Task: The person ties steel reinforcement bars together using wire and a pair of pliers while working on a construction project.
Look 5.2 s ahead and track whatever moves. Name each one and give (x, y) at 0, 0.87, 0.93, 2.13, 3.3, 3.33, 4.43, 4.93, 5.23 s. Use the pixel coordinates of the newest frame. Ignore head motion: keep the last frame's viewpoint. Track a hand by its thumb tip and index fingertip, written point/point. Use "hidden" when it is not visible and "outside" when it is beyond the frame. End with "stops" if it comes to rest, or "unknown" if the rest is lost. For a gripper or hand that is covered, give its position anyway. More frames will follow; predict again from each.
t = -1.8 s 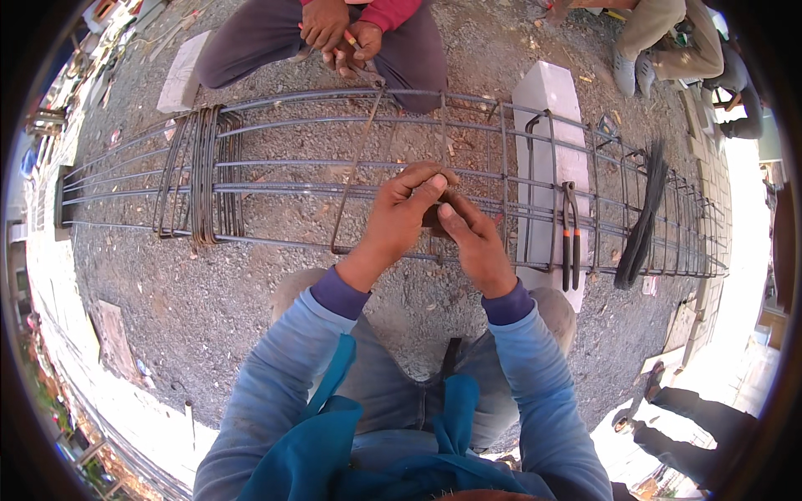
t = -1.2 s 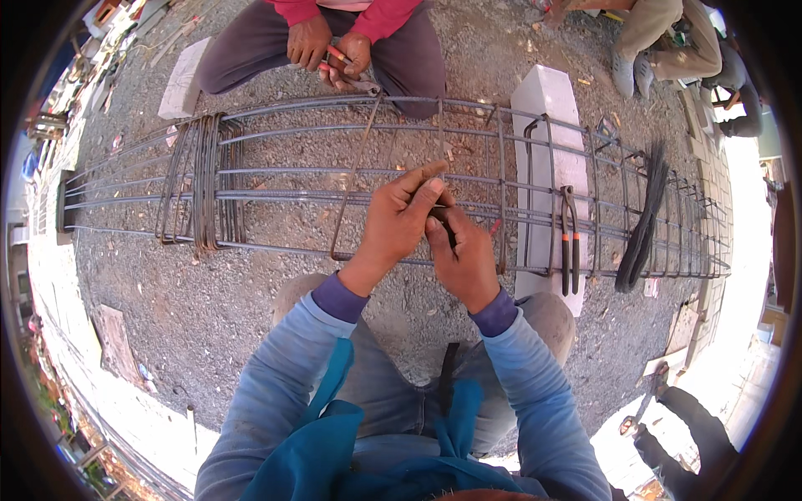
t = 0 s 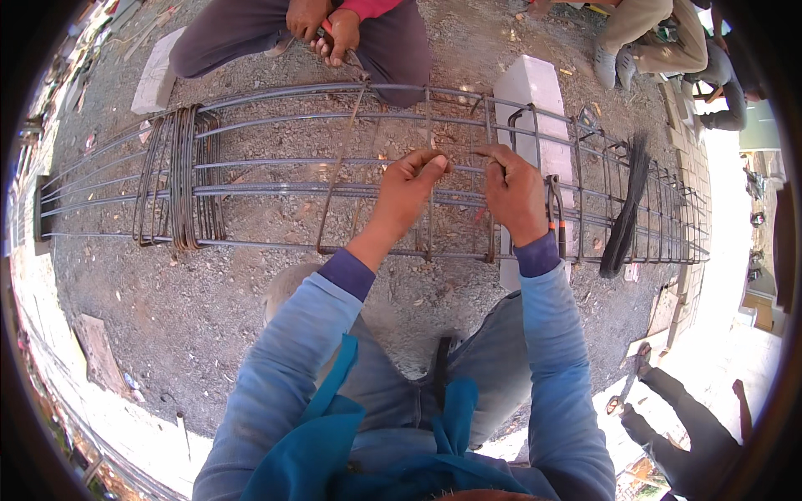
short thin tie wire: (461, 155) (454, 172) (451, 171) (426, 167) (415, 162) (411, 162) (415, 177) (442, 181) hidden
left hand: (439, 155)/(446, 162) (441, 215)/(433, 192) (451, 207)/(443, 192) (413, 164)/(405, 168) (393, 146)/(390, 150) (388, 154)/(385, 157) (400, 183)/(398, 179) (439, 187)/(436, 200) (461, 186)/(461, 209)
right hand: (496, 163)/(483, 148) (467, 167)/(462, 164) (464, 169)/(460, 169) (438, 169)/(442, 169) (434, 172)/(443, 169) (438, 173)/(447, 171) (561, 214)/(575, 207) (546, 258)/(567, 224) (552, 250)/(559, 245)

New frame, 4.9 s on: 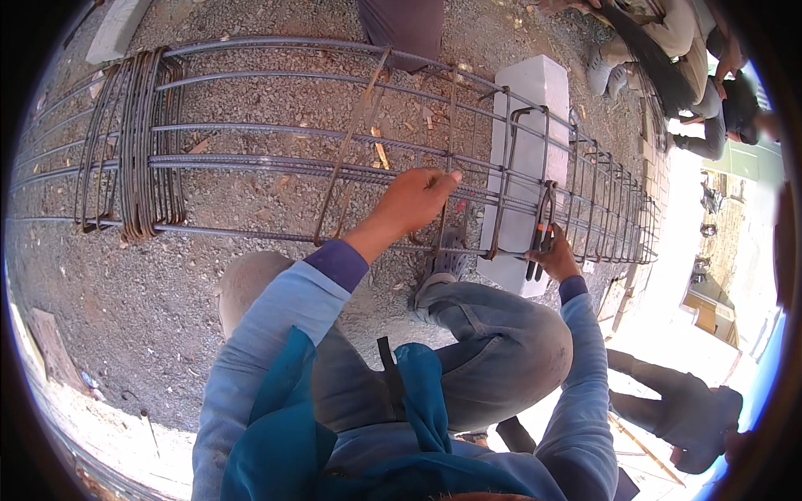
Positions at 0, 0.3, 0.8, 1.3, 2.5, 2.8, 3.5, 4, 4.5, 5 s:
pliers with black and orange handles: (543, 228) (543, 226) (532, 155) (486, 146) (508, 188) (507, 180) (500, 138) (514, 171) stops
left hand: (455, 180)/(443, 191) (474, 181)/(465, 202) (478, 172)/(487, 179) (494, 163)/(506, 172) (497, 150)/(510, 172) (493, 138)/(510, 158) (487, 138)/(503, 150) (496, 155)/(502, 164) (497, 145)/(513, 160) (506, 148)/(522, 161)
right hand: (528, 253)/(550, 222) (534, 245)/(539, 241) (568, 175)/(545, 144) (544, 137)/(512, 120) (567, 214)/(561, 205) (548, 200)/(544, 194) (560, 137)/(553, 123) (545, 183)/(552, 176) (563, 199)/(561, 174) (550, 196)/(557, 187)

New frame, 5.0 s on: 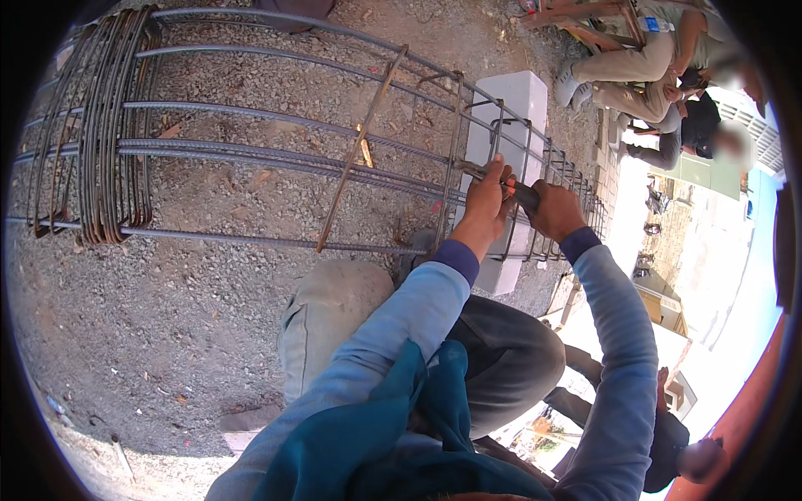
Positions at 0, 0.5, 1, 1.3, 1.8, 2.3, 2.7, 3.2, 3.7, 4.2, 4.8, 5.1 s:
pliers with black and orange handles: (506, 184) (499, 193) (488, 203) (471, 206) (457, 215) (470, 221) stops
short thin tie wire: hidden hidden (465, 177) (458, 189) (477, 180) (476, 222) (526, 206) (499, 195) (551, 252) (563, 330) (575, 359) (563, 337)
rectangular steel stirrup: (357, 144) (357, 144) (357, 144) (357, 144) (357, 144) (357, 144) (333, 137) (375, 148) (369, 150) (365, 156) (376, 158) (385, 158)
left hand: (499, 158)/(511, 171) (485, 172)/(500, 188) (469, 180)/(455, 208) (461, 194)/(440, 213) (477, 187)/(474, 205) (474, 242)/(463, 228) (318, 182)/(294, 177) (376, 231)/(346, 184) (348, 250)/(332, 195) (340, 243)/(327, 188) (352, 243)/(336, 184) (357, 243)/(345, 187)
right hand: (532, 205)/(538, 197) (527, 217)/(536, 204) (500, 237)/(515, 231) (464, 235)/(481, 238) (469, 251)/(476, 235) (499, 234)/(487, 225) (533, 213)/(519, 204) (498, 205)/(490, 186) (555, 257)/(547, 233) (575, 328)/(575, 302) (586, 359)/(594, 331) (574, 344)/(578, 317)

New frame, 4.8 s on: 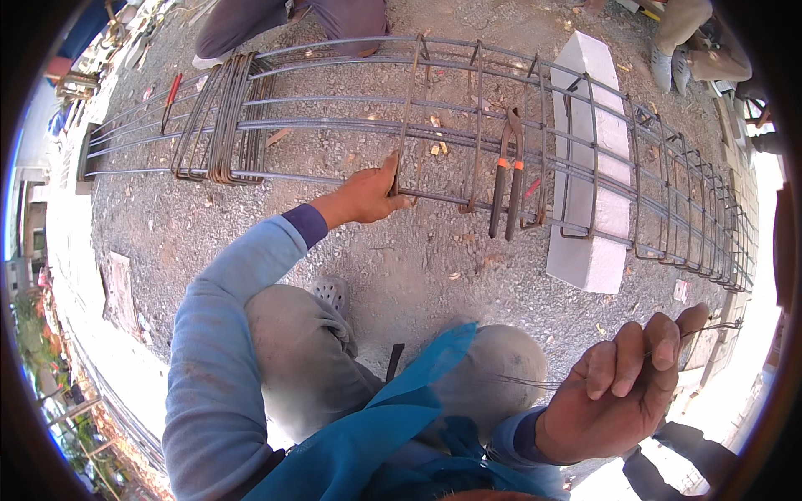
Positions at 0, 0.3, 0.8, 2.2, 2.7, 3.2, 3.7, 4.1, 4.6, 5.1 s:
pliers with black and orange handles: (510, 167) (510, 167) (510, 167) (510, 167) (510, 167) (510, 167) (510, 167) (510, 167) (527, 162) (422, 259)
short thin tie wire: (658, 348) (640, 306) (462, 153) (398, 199) (402, 185) (406, 198) (405, 207) (405, 207) (409, 204) (415, 200)
left hand: (406, 202)/(393, 152) (411, 204)/(402, 154) (404, 221)/(402, 177) (386, 205)/(390, 204) (392, 176)/(394, 170) (405, 181)/(401, 189) (415, 195)/(404, 199) (412, 186)/(408, 193) (413, 208)/(404, 194) (412, 207)/(410, 191)
right hand: (677, 347)/(692, 291) (657, 316)/(664, 269) (475, 178)/(474, 166) (404, 202)/(410, 192) (400, 197)/(406, 192) (402, 202)/(409, 196) (396, 218)/(399, 217) (411, 218)/(416, 220) (513, 195)/(538, 195) (410, 291)/(421, 278)

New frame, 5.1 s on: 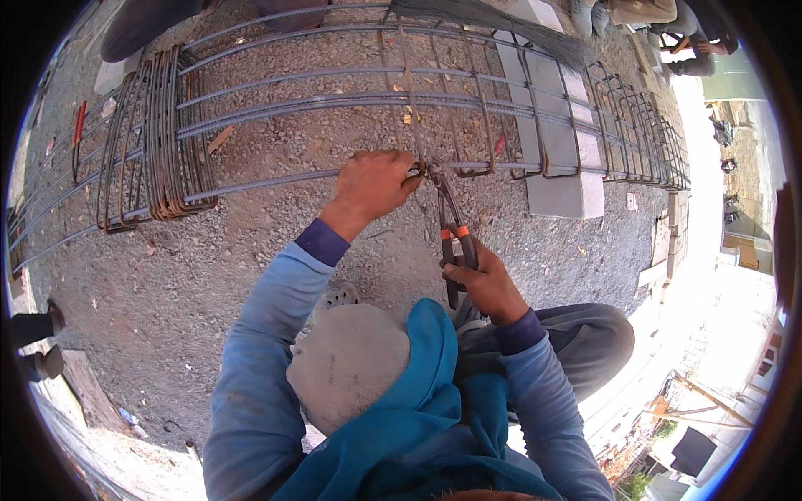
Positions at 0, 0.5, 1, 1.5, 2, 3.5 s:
pliers with black and orange handles: (454, 230) (451, 239) (417, 239) (492, 223) (470, 230) (424, 230)
short thin tie wire: (422, 173) (421, 180) (414, 175) (419, 170) (426, 165) (422, 191)
left hand: (416, 182)/(408, 165) (423, 215)/(410, 167) (398, 193)/(410, 156) (459, 212)/(451, 195) (469, 243)/(492, 221) (450, 233)/(447, 235)
right hand: (452, 267)/(451, 251) (450, 275)/(449, 246) (406, 266)/(411, 263) (474, 283)/(427, 274) (485, 277)/(501, 244) (399, 293)/(399, 293)

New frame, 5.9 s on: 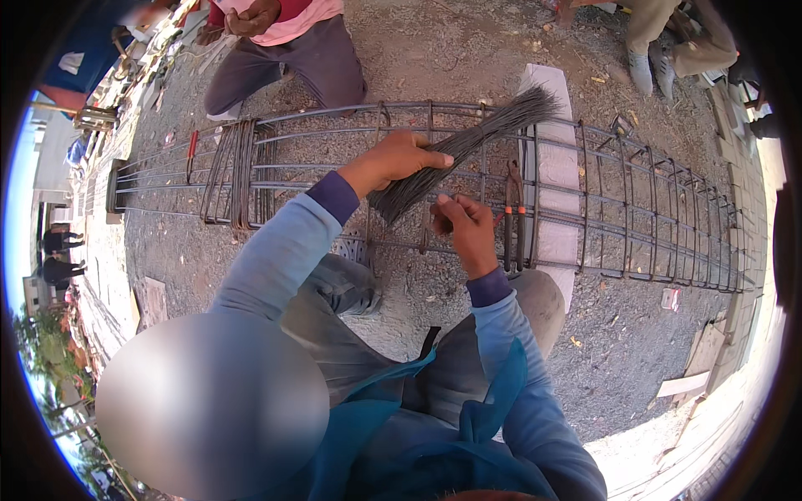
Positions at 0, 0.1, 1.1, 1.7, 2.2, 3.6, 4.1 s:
bundle of black tie wire: (461, 148) (457, 148) (419, 87) (392, 67) (380, 62) (481, 142) (481, 142)
long thin tie wire strand: (440, 195) (437, 200) (435, 204) (400, 270) (579, 361) (470, 264) (432, 257)
left hand: (451, 166)/(438, 165) (450, 161)/(436, 161) (420, 94)/(415, 105) (398, 70)/(395, 85) (392, 75)/(384, 85) (408, 177)/(424, 165) (360, 143)/(343, 108)
right hand: (439, 199)/(433, 210) (435, 207)/(432, 216) (448, 224)/(451, 224) (402, 313)/(419, 312) (633, 421)/(625, 419) (505, 322)/(505, 324) (496, 371)/(496, 376)

